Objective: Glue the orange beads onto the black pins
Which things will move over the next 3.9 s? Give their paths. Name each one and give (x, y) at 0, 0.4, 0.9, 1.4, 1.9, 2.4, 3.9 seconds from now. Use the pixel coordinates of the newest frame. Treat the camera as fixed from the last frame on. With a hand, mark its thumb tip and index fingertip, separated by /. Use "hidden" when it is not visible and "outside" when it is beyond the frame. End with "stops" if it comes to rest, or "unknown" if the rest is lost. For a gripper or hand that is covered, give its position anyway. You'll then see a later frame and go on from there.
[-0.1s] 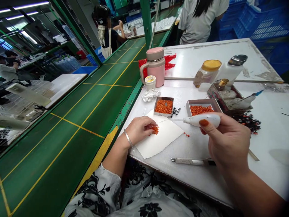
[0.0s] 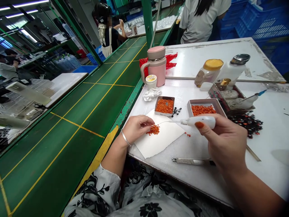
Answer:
white glue bottle with needle tip: hidden (189, 126) (189, 127) (184, 130) (187, 128) (195, 125) (196, 125)
left hand: (151, 127)/(155, 125) (142, 124)/(144, 123) (144, 125)/(148, 125) (137, 126)/(139, 125) (153, 132)/(154, 124) (160, 132)/(161, 128) (152, 129)/(155, 128)

